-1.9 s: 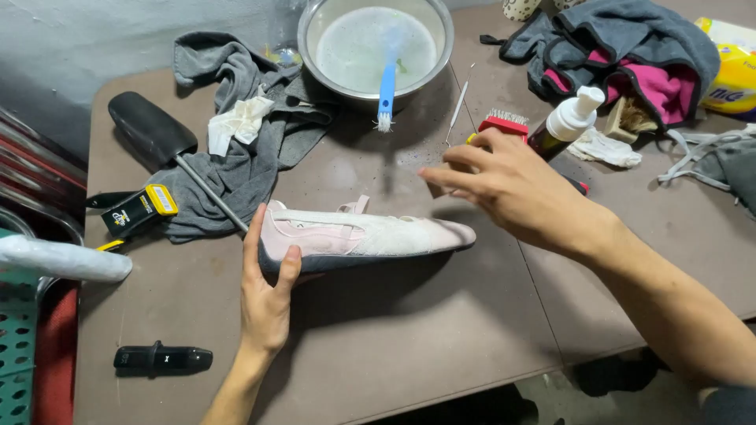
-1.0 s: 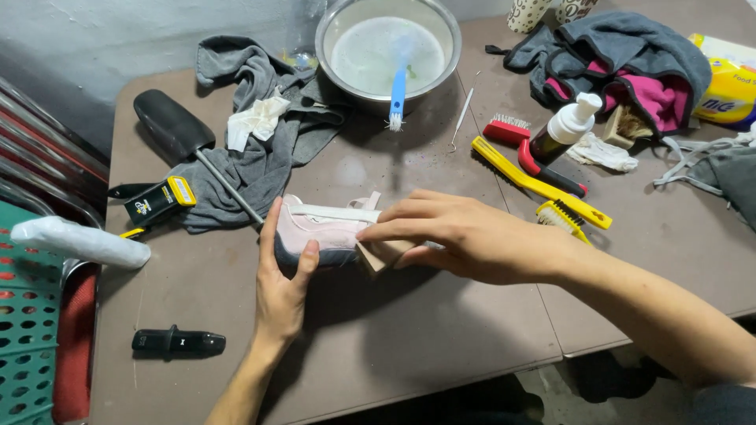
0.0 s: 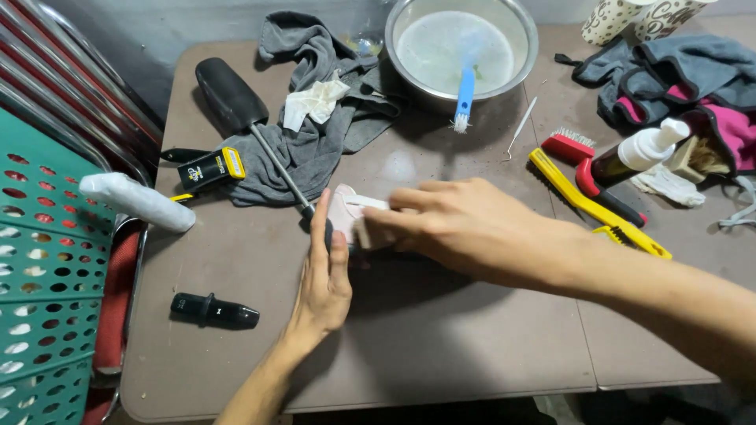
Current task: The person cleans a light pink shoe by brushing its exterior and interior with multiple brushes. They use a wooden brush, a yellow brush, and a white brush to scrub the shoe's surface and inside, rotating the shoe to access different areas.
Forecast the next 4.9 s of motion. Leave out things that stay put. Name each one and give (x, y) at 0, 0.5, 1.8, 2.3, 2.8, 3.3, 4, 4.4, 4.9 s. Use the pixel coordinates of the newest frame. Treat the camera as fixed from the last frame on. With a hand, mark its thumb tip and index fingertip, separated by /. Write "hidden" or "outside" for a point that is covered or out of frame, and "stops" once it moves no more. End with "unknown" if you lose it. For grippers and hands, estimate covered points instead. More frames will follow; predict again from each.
light pink shoe: (352, 218) (402, 236) (447, 285) (445, 281) (443, 280) (452, 287) (467, 311) (489, 345) (492, 366)
wooden block brush: (380, 233) (454, 249) (549, 256) (481, 292) (528, 286) (575, 235) (592, 242) (605, 243) (565, 334)
left hand: (335, 235)/(324, 192) (347, 245)/(331, 196) (429, 371)/(389, 265) (425, 364)/(388, 263) (421, 357)/(387, 262) (409, 366)/(392, 259) (399, 333)/(400, 290) (405, 363)/(438, 349) (416, 374)/(454, 375)
right hand: (414, 239)/(366, 210) (467, 263)/(437, 243) (572, 270)/(556, 238) (508, 311)/(472, 287) (550, 301)/(529, 264) (586, 254)/(576, 214) (600, 256)/(591, 222) (615, 259)/(601, 227) (589, 344)/(568, 302)

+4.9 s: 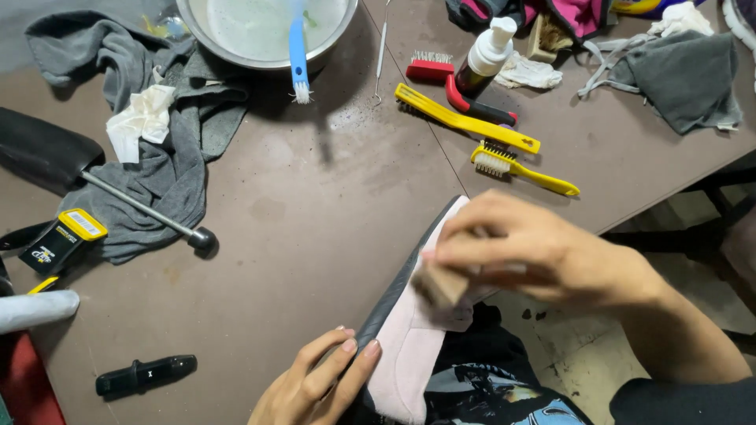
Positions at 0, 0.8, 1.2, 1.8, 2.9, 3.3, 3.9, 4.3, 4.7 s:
light pink shoe: (408, 321) (421, 331) (413, 327) (420, 322) (408, 320) (397, 321) (374, 320) (338, 313) (282, 295)
wooden block brush: (443, 281) (448, 289) (457, 221) (411, 219) (396, 252) (385, 228) (396, 177) (384, 156) (358, 163)
left hand: (347, 357)/(374, 348) (360, 403)/(382, 351) (340, 365)/(365, 333) (377, 390)/(379, 350) (388, 409)/(401, 402) (372, 396)/(375, 407) (345, 415)/(340, 407) (344, 413)/(281, 390) (276, 382)/(224, 374)
right hand: (469, 277)/(433, 256) (469, 289)/(423, 279) (483, 227)/(439, 200) (430, 222)/(384, 204) (422, 248)/(380, 241) (408, 229)/(370, 213) (426, 155)/(379, 175) (419, 144)/(369, 146) (380, 175)/(352, 153)

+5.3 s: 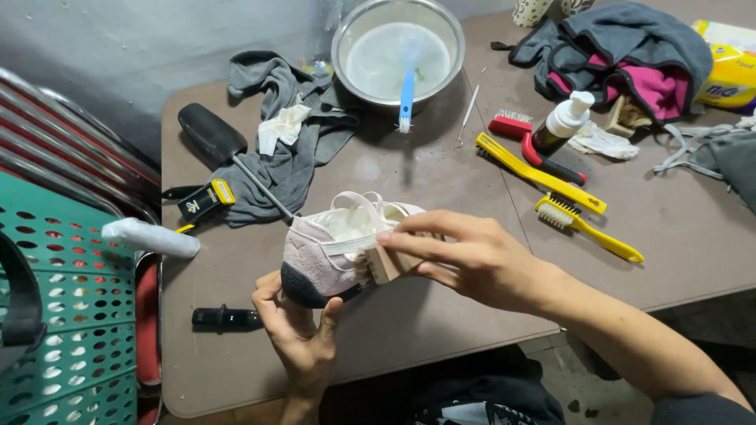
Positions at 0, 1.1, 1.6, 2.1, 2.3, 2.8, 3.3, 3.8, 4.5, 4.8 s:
light pink shoe: (343, 250) (398, 238) (389, 338) (366, 348) (358, 346) (342, 342) (334, 332) (296, 294) (311, 298) (333, 290)
wooden block brush: (396, 260) (467, 297) (399, 276) (398, 255) (384, 283) (391, 231) (400, 216) (380, 245) (398, 228) (420, 220)
left hand: (335, 301)/(292, 278) (386, 282)/(341, 224) (365, 405)/(358, 305) (316, 423)/(336, 364) (294, 413)/(319, 370) (265, 405)/(294, 370) (242, 384)/(278, 356) (184, 356)/(226, 304) (218, 352)/(243, 314) (241, 350)/(268, 318)
right hand: (416, 263)/(388, 241) (525, 295)/(448, 298) (420, 278)/(385, 254) (415, 256)/(390, 234) (403, 283)/(377, 265) (405, 238)/(388, 216) (411, 218)/(395, 203) (398, 249)/(378, 220) (409, 241)/(396, 206) (426, 235)/(414, 199)

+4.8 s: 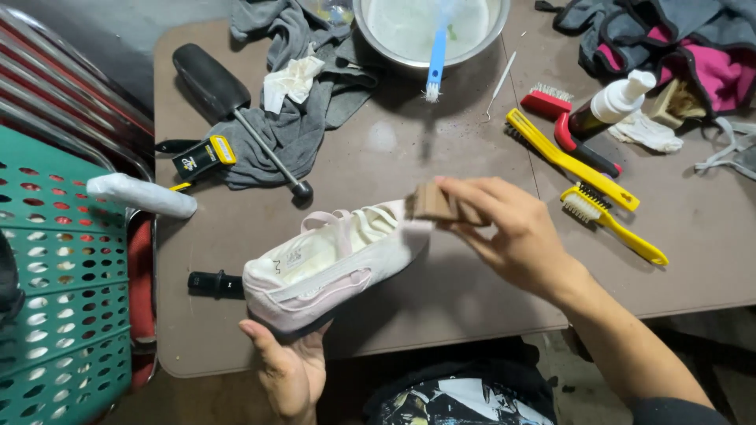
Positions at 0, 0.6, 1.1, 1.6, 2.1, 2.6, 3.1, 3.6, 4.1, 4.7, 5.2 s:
light pink shoe: (337, 266) (371, 229) (424, 213) (462, 282) (359, 272) (353, 278) (365, 288) (368, 281) (383, 275) (377, 277) (380, 282)
wooden block brush: (443, 207) (451, 234) (489, 285) (462, 185) (452, 184) (466, 202) (433, 246) (489, 179) (442, 233) (440, 256) (477, 212)
left hand: (240, 326)/(268, 290) (398, 287)/(330, 220) (439, 289)/(433, 266) (440, 353)/(463, 350) (350, 348)/(294, 310) (323, 350)/(283, 317) (336, 347)/(300, 310) (440, 285)/(400, 247) (385, 239)/(367, 209) (383, 236)/(361, 209) (381, 242)/(358, 215)
right hand: (447, 224)/(440, 183) (449, 276)/(479, 194) (514, 294)/(499, 264) (472, 195)/(453, 169) (461, 203)/(448, 162) (483, 210)/(467, 186) (452, 250)/(430, 226) (506, 183)/(493, 155) (431, 260)/(429, 228) (437, 290)/(421, 251) (461, 234)/(466, 202)

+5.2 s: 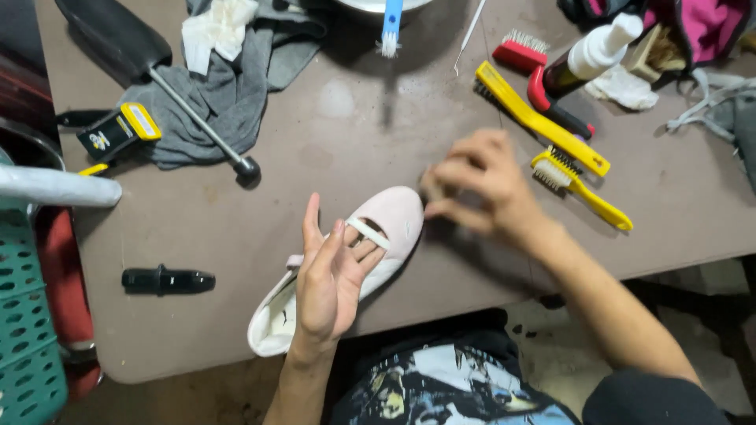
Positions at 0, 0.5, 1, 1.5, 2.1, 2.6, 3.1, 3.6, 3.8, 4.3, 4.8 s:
light pink shoe: (340, 269) (341, 270) (343, 269) (357, 265) (350, 269) (357, 301) (344, 291) (329, 286) (345, 277) (401, 292) (361, 199)
wooden block brush: (443, 189) (439, 211) (413, 263) (478, 190) (446, 221) (447, 228) (468, 187) (490, 256) (450, 293) (353, 282) (455, 189)
left hand: (338, 227)/(312, 194) (339, 230)/(314, 195) (339, 227)/(315, 190) (329, 292)/(326, 267) (325, 257)/(358, 231) (409, 306)/(417, 268) (371, 319)/(366, 294) (362, 315)/(393, 303) (384, 339)/(411, 324) (405, 349)/(418, 347) (347, 275)/(364, 255)
right hand: (426, 214)/(431, 178) (426, 230)/(428, 204) (398, 298)/(391, 271) (451, 212)/(464, 177) (428, 250)/(432, 213) (438, 268)/(432, 211) (455, 231)/(454, 184) (488, 284)/(479, 229) (451, 354)/(417, 307) (365, 329)/(311, 267) (485, 223)/(444, 152)

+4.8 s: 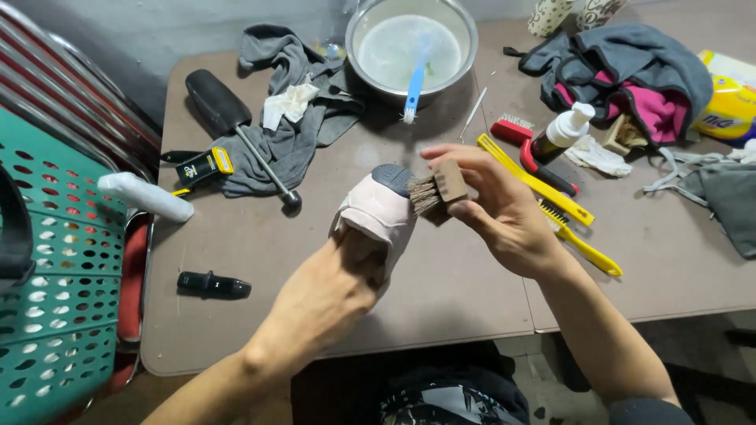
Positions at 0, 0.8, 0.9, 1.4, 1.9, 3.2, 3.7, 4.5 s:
light pink shoe: (378, 218) (396, 262) (398, 261) (397, 260) (400, 256) (401, 267) stops
wooden block brush: (439, 190) (468, 188) (466, 187) (466, 204) (484, 193) (466, 185) (451, 166) (451, 170)
left hand: (361, 279)/(377, 265) (408, 259)/(425, 264) (411, 260)/(425, 264) (428, 243)/(440, 225) (431, 242)/(441, 225) (398, 214)/(415, 194) (401, 219)/(406, 190) (396, 216)/(403, 187)
right hand: (457, 209)/(435, 169) (467, 175)/(465, 164) (456, 184)/(458, 173) (465, 191)/(465, 179) (476, 185)/(481, 168) (476, 179)/(464, 166) (450, 192)/(432, 166) (448, 189)/(434, 166)

